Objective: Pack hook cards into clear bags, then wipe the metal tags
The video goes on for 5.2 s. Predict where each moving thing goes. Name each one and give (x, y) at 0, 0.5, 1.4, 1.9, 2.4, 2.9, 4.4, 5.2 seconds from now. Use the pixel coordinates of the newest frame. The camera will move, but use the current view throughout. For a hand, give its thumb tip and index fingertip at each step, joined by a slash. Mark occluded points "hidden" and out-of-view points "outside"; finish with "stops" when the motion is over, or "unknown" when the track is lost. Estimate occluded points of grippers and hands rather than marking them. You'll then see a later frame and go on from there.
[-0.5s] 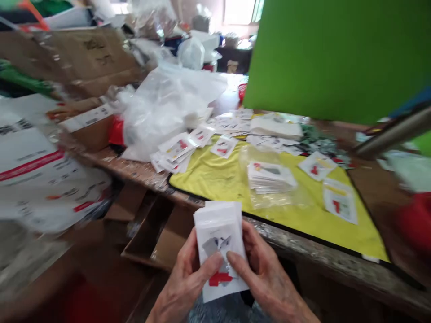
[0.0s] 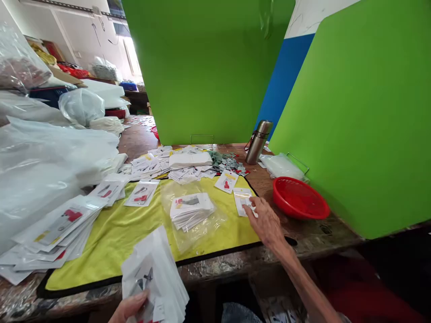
stack of white hook cards: (149, 309) (159, 278) (121, 234) (133, 238) (133, 229) (123, 239) (218, 281) (219, 269)
single packaged hook card: (243, 202) (253, 202) (134, 240) hidden hidden hidden hidden hidden
right hand: (244, 207)/(244, 205) (259, 200)/(258, 203) (128, 250)/(133, 231) (138, 252)/(132, 242) (137, 240)/(125, 203) (143, 241)/(125, 238) (212, 267)/(214, 255) (209, 252)/(207, 248)

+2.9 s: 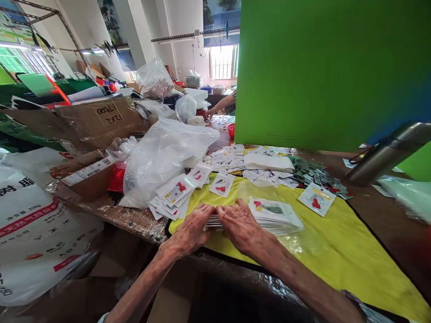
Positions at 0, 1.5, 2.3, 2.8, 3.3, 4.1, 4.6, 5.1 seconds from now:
stack of white hook cards: (214, 220) outside (326, 312) (319, 298) (316, 300) (302, 284) (328, 310) outside
left hand: (210, 227)/(218, 219) (269, 262)/(267, 234) (265, 205)/(266, 202) (259, 198)/(257, 196) (258, 183)/(255, 188) (267, 182)/(261, 182) (259, 187)/(252, 184) (277, 246)/(286, 242)
right hand: (228, 229)/(215, 219) (317, 304)/(308, 286) (313, 283)/(298, 273) (319, 278)/(293, 248) (318, 289)/(288, 246) (298, 261)/(286, 254) (323, 282)/(304, 266) (345, 291)/(330, 285)

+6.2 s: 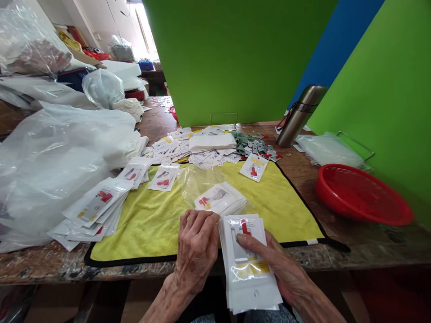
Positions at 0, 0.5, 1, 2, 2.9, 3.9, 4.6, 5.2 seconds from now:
stack of white hook cards: (249, 262) (252, 266) (242, 243) (229, 229) (230, 225) (220, 218) (216, 214) (203, 204)
clear zip bag holding cards: (215, 197) (215, 199) (212, 198) (205, 201) (203, 205) (195, 199) (188, 201) (177, 198)
left hand: (214, 222)/(222, 221) (216, 225)/(223, 222) (218, 233)/(230, 228) (198, 231)/(204, 240) (203, 238)/(211, 248) (203, 224)/(196, 208) (200, 237)/(209, 237) (195, 224)/(198, 205)
right hand: (238, 233)/(231, 227) (240, 239)/(236, 232) (238, 224)/(230, 216) (233, 209)/(233, 205) (234, 206)/(234, 205) (223, 206)/(222, 197) (214, 208)/(212, 201) (202, 205)/(198, 203)

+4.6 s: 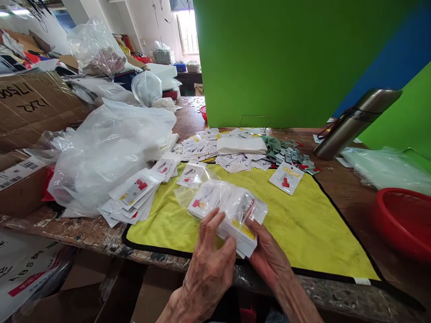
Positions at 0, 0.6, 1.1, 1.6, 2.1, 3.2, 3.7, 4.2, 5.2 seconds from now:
stack of white hook cards: (244, 222) (232, 209) (225, 208) (221, 209) (211, 207) (215, 206) (212, 212) (213, 211) (220, 147)
clear zip bag holding cards: (217, 203) (208, 198) (208, 200) (216, 208) (211, 213) (216, 193) (214, 197) (213, 199) (220, 141)
left hand: (227, 243)/(238, 246) (223, 228)/(227, 209) (248, 222)/(259, 220) (218, 254)/(233, 245) (202, 259)/(207, 241) (196, 173)/(202, 179) (178, 202)/(196, 203) (185, 195)/(199, 196) (193, 118)/(194, 127)
right hand: (244, 215)/(240, 206) (232, 210)/(225, 206) (218, 216)/(210, 224) (227, 200)/(222, 196) (228, 245)/(226, 232) (240, 162)/(246, 178) (214, 196)/(213, 212) (215, 176)/(215, 187) (248, 112)/(249, 121)

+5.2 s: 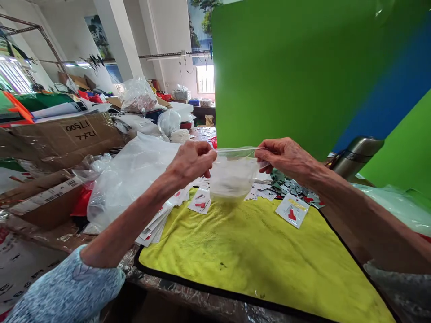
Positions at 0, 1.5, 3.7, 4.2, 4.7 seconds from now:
stack of white hook cards: (232, 179) (223, 204) (230, 202) stops
clear zip bag holding cards: (233, 175) (230, 225) (238, 225) stops
bunch of white hook cards: (155, 224) (155, 224) (156, 216) (156, 217) (176, 226)
single packaged hook card: (201, 201) (185, 189) (177, 192) stops
left hand: (214, 159)/(214, 165) (187, 180)/(185, 180) (163, 211)/(161, 209) (164, 208)/(161, 202) (179, 234)/(170, 217)
right hand: (255, 155)/(257, 161) (208, 197)/(206, 190) (158, 218)/(162, 210) (164, 215)/(169, 210) (178, 239)/(186, 222)

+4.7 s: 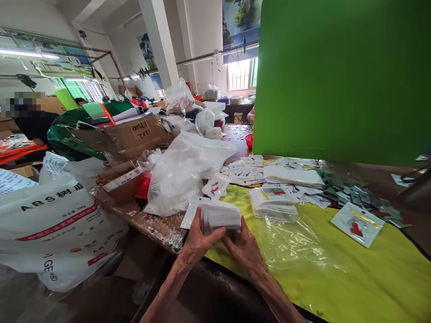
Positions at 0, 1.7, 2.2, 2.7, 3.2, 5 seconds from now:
bunch of white hook cards: (220, 218) (212, 295) (228, 239) (235, 232) (221, 233) outside
left hand: (224, 226)/(213, 209) (205, 298)/(212, 272) (197, 213)/(190, 206) (198, 204)/(195, 202) (223, 229)/(223, 215) unknown
right hand: (222, 231)/(227, 216) (215, 321)/(220, 270) (227, 240)/(226, 230) (237, 232)/(234, 224) (218, 244)/(225, 222) outside

